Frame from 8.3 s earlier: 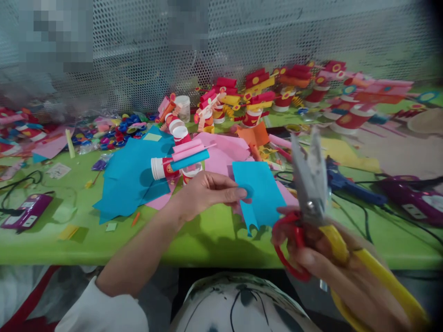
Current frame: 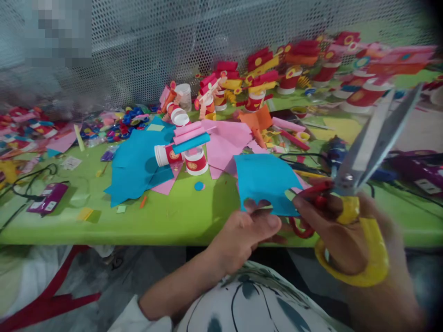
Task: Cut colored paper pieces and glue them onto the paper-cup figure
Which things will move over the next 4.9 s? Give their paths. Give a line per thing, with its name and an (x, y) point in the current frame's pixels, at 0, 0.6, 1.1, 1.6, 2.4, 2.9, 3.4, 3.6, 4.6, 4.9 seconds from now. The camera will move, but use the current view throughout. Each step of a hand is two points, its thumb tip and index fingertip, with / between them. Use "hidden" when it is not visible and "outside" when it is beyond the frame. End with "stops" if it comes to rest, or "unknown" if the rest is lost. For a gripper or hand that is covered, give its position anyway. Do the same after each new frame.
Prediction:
large scissors with yellow and red handles: (345, 186) (369, 182) (348, 201) (332, 195) (308, 187) (315, 193) (326, 202) (332, 205) (354, 228) (359, 231)
small blue paper sheet with cut-outs: (267, 183) (285, 164) (272, 130) (262, 134) (250, 137) (253, 136) (257, 136) (257, 137) (277, 137) (283, 141)
left hand: (279, 212)/(276, 213) (300, 173)/(283, 179) (286, 126)/(265, 139) (278, 135)/(263, 144) (271, 137)/(259, 145) (273, 136)/(264, 142) (278, 138)/(271, 142) (279, 140)/(274, 143) (304, 151)/(295, 144) (305, 155)/(296, 149)
right hand: (291, 199)/(305, 187) (315, 189)/(316, 178) (357, 236)/(315, 203) unknown

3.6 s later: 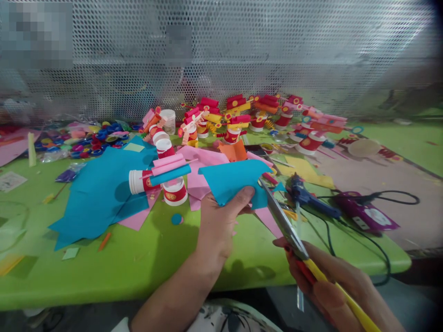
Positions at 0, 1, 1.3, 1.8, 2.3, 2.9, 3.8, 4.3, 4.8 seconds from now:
large scissors with yellow and red handles: (300, 251) (318, 272) (323, 278) (322, 280) (293, 272) (278, 261) (275, 256) (278, 261) (274, 260)
small blue paper sheet with cut-outs: (235, 181) (249, 183) (253, 186) (255, 195) (248, 194) (246, 190) (243, 191) (238, 194) (240, 195)
left hand: (254, 185)/(250, 185) (276, 201)/(267, 189) (277, 204)/(268, 194) (286, 223)/(251, 210) (250, 207)/(238, 213) (244, 209)/(234, 218) (242, 212)/(232, 218) (239, 213)/(228, 217) (238, 214)/(225, 219)
right hand: (316, 279)/(277, 247) (334, 306)/(291, 263) (354, 326)/(295, 271) (349, 331)/(291, 273) (308, 318)/(268, 268) (307, 313)/(252, 252) (301, 297)/(250, 249) (314, 307)/(251, 256) (307, 313)/(248, 256)

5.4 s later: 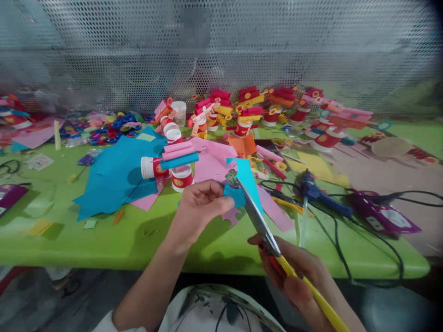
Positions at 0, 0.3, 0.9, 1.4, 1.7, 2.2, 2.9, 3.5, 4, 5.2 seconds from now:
large scissors with yellow and red handles: (273, 245) (272, 248) (269, 248) (269, 245) (265, 237) (259, 219) (252, 197) (251, 197) (251, 198) (263, 210)
small blue paper sheet with cut-outs: (244, 184) (237, 190) (236, 190) (235, 193) (252, 178) stops
rounded blue paper cut-out: hidden hidden hidden hidden (222, 190) (228, 160) (232, 162) (233, 162) (234, 162) (242, 171)
left hand: (238, 198)/(221, 204) (233, 198)/(223, 203) (234, 204)/(222, 207) (226, 202)/(216, 203) (230, 193)/(220, 199) (233, 163)/(226, 177) (242, 167)/(227, 178) (242, 167)/(230, 177) (241, 166)/(230, 179) (246, 174)/(234, 185)
right hand: (294, 280)/(248, 245) (294, 288)/(249, 248) (287, 284)/(248, 248) (282, 274)/(248, 247) (298, 271)/(248, 249) unknown

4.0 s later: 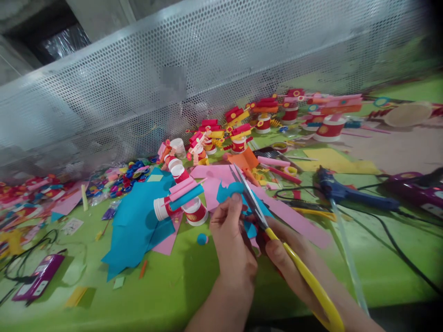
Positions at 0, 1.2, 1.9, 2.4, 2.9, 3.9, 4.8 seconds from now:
large scissors with yellow and red handles: (263, 222) (280, 234) (300, 244) (304, 245) (308, 246) (343, 213) hidden
rounded blue paper cut-out: (234, 189) (244, 196) (253, 200) (255, 201) (258, 207) (296, 240) (251, 207)
left hand: (241, 193)/(237, 205) (248, 199)/(242, 211) (255, 203)/(248, 212) (255, 204)/(249, 211) (259, 208)/(250, 216) (281, 225)/(288, 246) (253, 207)/(251, 216)
right hand: (263, 239)/(242, 226) (288, 254)/(258, 236) (304, 270)/(276, 240) unknown

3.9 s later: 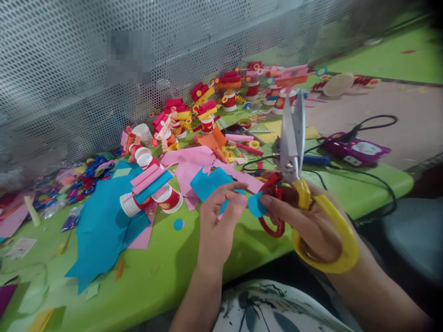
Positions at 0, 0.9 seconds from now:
rounded blue paper cut-out: (257, 205) (217, 184)
left hand: (243, 194)/(250, 212) (219, 183)/(217, 192)

